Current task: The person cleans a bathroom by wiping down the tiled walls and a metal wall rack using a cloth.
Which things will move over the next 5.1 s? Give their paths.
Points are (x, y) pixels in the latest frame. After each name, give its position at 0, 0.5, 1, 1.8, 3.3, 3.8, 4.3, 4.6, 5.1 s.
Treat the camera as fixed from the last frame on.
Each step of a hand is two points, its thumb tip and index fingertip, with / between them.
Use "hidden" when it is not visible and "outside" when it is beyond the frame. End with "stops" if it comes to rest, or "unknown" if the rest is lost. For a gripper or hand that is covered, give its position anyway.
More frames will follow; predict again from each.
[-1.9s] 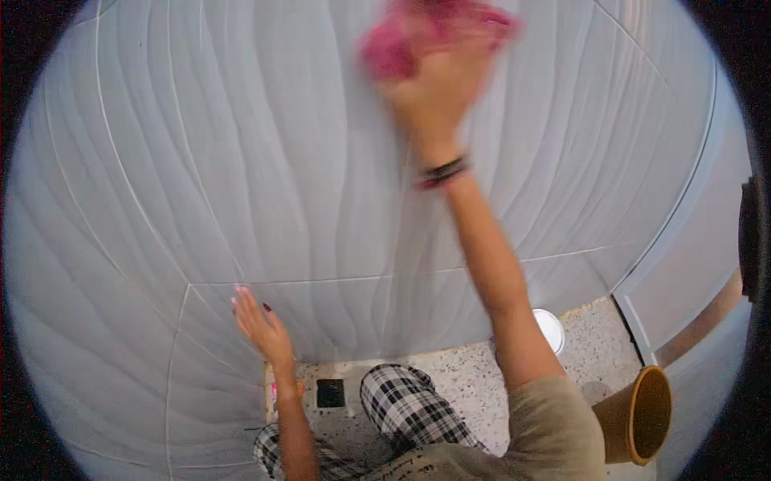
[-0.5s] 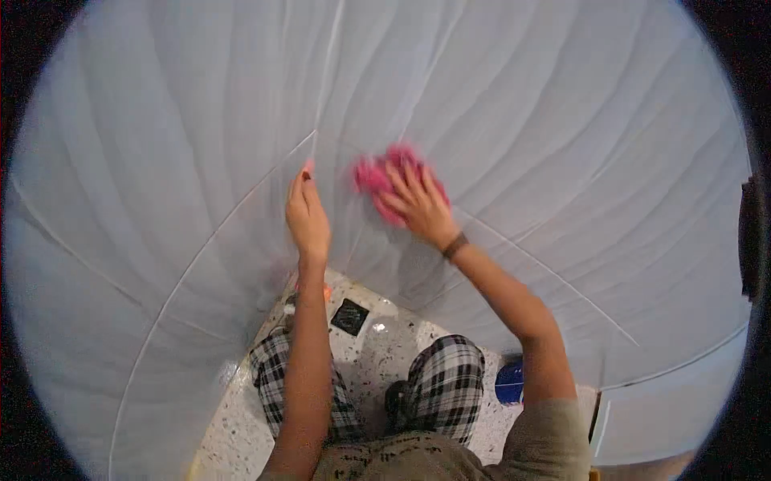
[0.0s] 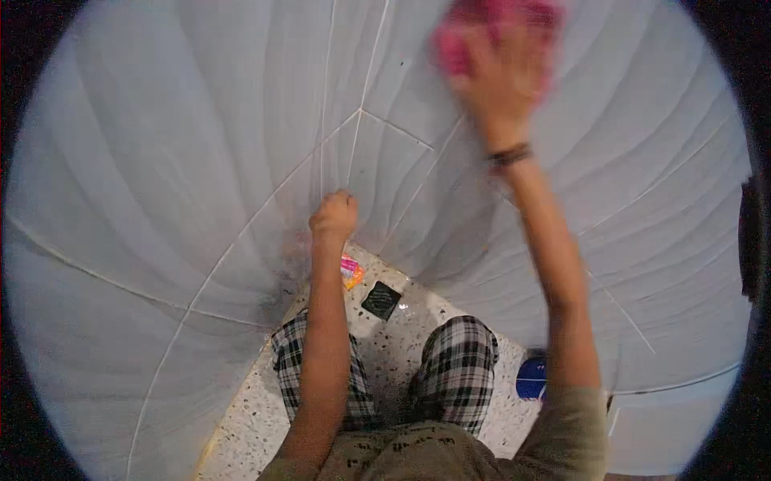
pink cleaning cloth: (498, 38) (533, 153) outside (353, 218) (335, 263) (383, 102) (498, 209) (706, 162) (668, 158)
left hand: (350, 198)/(343, 196) (354, 211)/(351, 205) (167, 348)/(141, 318) (265, 294)/(262, 267) (287, 287)/(291, 259) (272, 302)/(270, 280) (263, 290)/(259, 272) (366, 218)/(362, 186) (443, 187)/(440, 157)
right hand: (458, 65)/(467, 34) (509, 181)/(514, 152) outside (332, 222)/(350, 209) (332, 251)/(330, 251) (383, 134)/(377, 107) (498, 240)/(502, 221) (682, 161)/(704, 141) (640, 165)/(659, 143)

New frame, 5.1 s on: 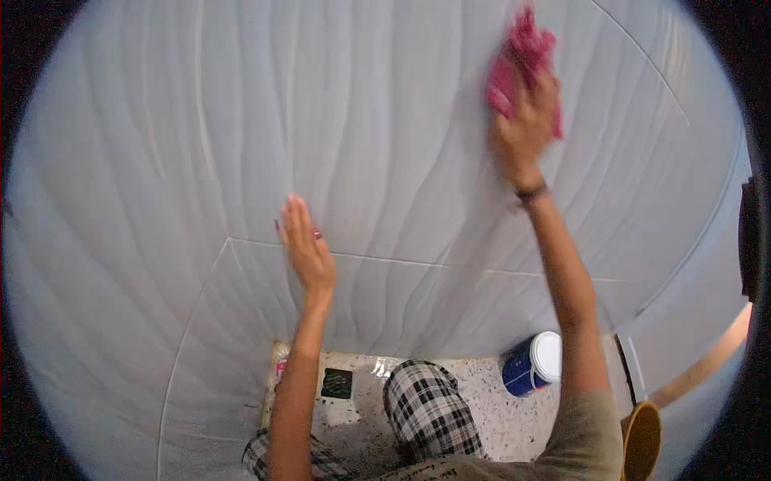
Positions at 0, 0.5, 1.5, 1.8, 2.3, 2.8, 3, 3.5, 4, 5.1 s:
pink cleaning cloth: (524, 72) (502, 258) (514, 191) (651, 113) (672, 69) (642, 77) (448, 78) (660, 133) (630, 12) (381, 200)
left hand: (315, 229)/(300, 199) (359, 230)/(346, 197) (445, 230)/(430, 197) (467, 222)/(446, 188) (484, 218)/(485, 189) (470, 238)/(467, 208) (469, 238)/(464, 209) (489, 208)/(488, 177) (461, 220)/(446, 191) (330, 265)/(301, 248)
right hand: (500, 97)/(508, 64) (488, 268)/(492, 245) (509, 214)/(507, 202) (629, 114)/(650, 103) (653, 78)/(657, 71) (622, 65)/(638, 60) (434, 100)/(435, 70) (645, 130)/(659, 128) (615, 9)/(617, 5) (384, 223)/(382, 191)

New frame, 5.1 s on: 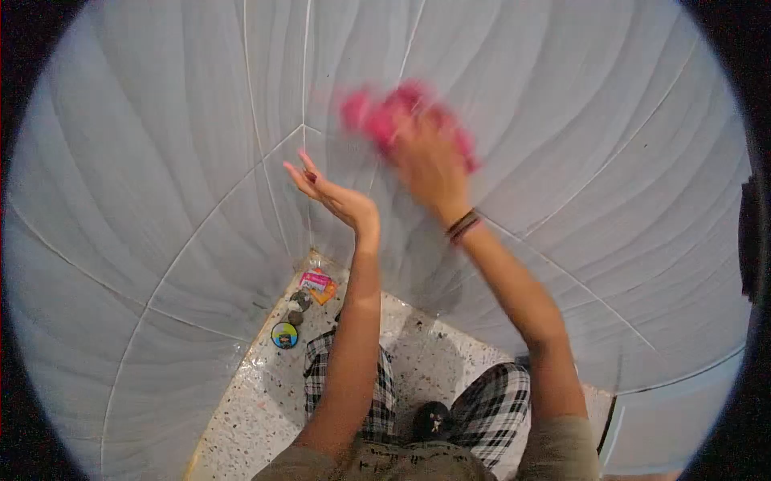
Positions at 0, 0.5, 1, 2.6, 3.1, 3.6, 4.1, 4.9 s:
pink cleaning cloth: (407, 124) (506, 141) (524, 255) (515, 225) (612, 308) (576, 305) (546, 318) (645, 321)
left hand: (319, 172)/(301, 149) (305, 177)/(298, 143) (359, 163)/(358, 129) (378, 166)/(370, 141) (376, 181)/(365, 154) (378, 175)/(370, 150) (506, 278)/(524, 263) (511, 292)/(531, 279)
right hand: (405, 151)/(410, 113) (473, 182)/(476, 161) (516, 271)/(510, 250) (498, 244)/(508, 226) (586, 294)/(603, 300) (549, 291)/(567, 288) (535, 317)/(544, 311) (628, 308)/(637, 314)

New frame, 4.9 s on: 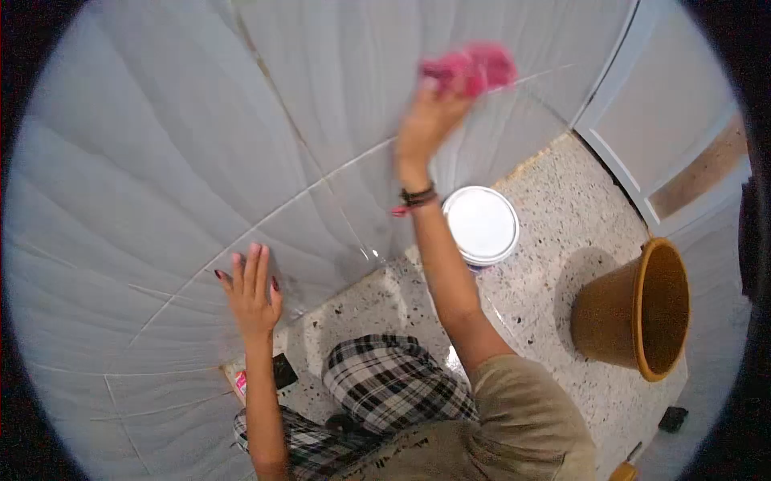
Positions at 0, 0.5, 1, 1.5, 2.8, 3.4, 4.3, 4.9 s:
pink cleaning cloth: (470, 70) (415, 219) (406, 241) outside hidden hidden hidden hidden
left hand: (269, 282)/(263, 249) (266, 280)/(263, 247) (267, 280)/(265, 248) (88, 276)/(69, 231) unknown
right hand: (416, 92)/(448, 76) (387, 216)/(409, 215) (395, 229)/(402, 230) outside unknown

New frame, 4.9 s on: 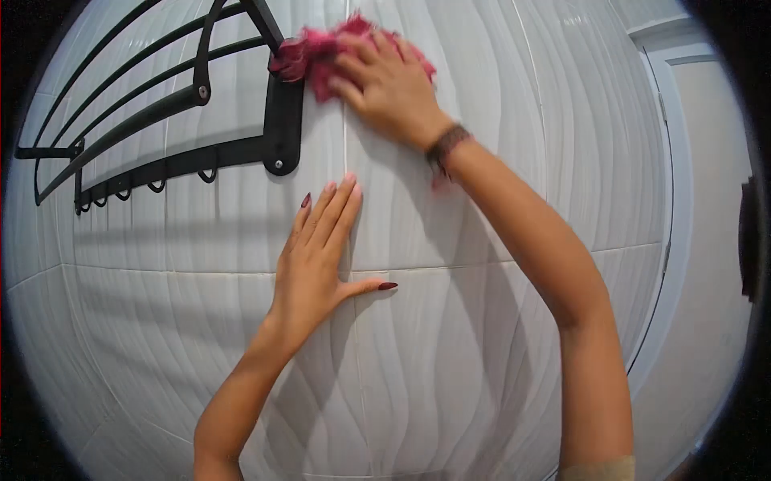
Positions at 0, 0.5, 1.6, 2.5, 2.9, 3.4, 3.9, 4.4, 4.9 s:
pink cleaning cloth: (349, 60) (443, 118) (364, 51) (470, 95) (605, 241) (533, 320) (474, 300) (450, 297) (415, 300)
left hand: (385, 286)/(358, 188) (384, 286)/(356, 190) (385, 290)/(358, 193) (372, 284)/(343, 201) (369, 292)/(355, 204) (384, 317)/(369, 236) (433, 371)/(393, 331) (425, 401)/(384, 365) (386, 427)/(356, 384)
right hand: (342, 83)/(344, 63) (428, 144)/(434, 117) (350, 68)/(348, 50) (449, 133)/(457, 113) (575, 247)/(592, 233) (527, 335)/(531, 320) (480, 327)/(480, 313) (445, 335)/(444, 321) (391, 342)/(394, 321)

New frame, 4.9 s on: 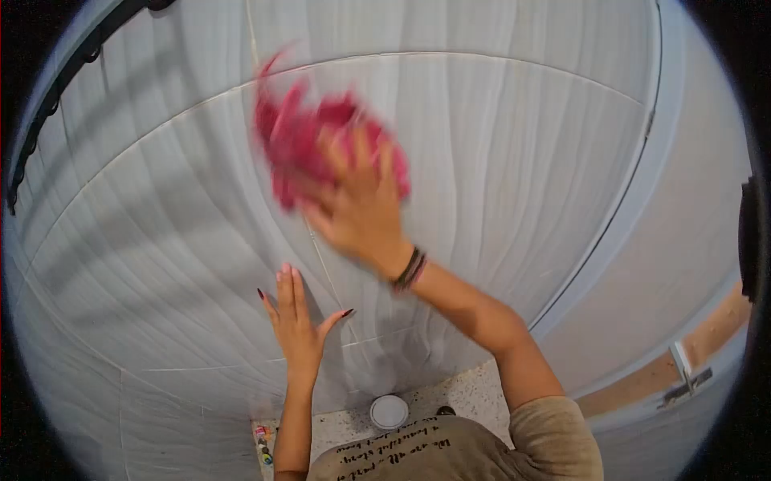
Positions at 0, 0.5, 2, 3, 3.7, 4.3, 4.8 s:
pink cleaning cloth: (331, 144) (410, 153) (449, 204) (477, 226) (601, 70) (547, 87) (562, 109)
left hand: (343, 312)/(292, 271) (345, 312)/(285, 279) (364, 311)/(312, 270) (368, 314)/(319, 278) unknown
right hand: (313, 208)/(308, 178) (392, 219)/(401, 194) (414, 225)/(432, 196) (455, 242)/(475, 214) (575, 92)/(594, 79) (543, 136)/(561, 102) (560, 131)/(570, 115)

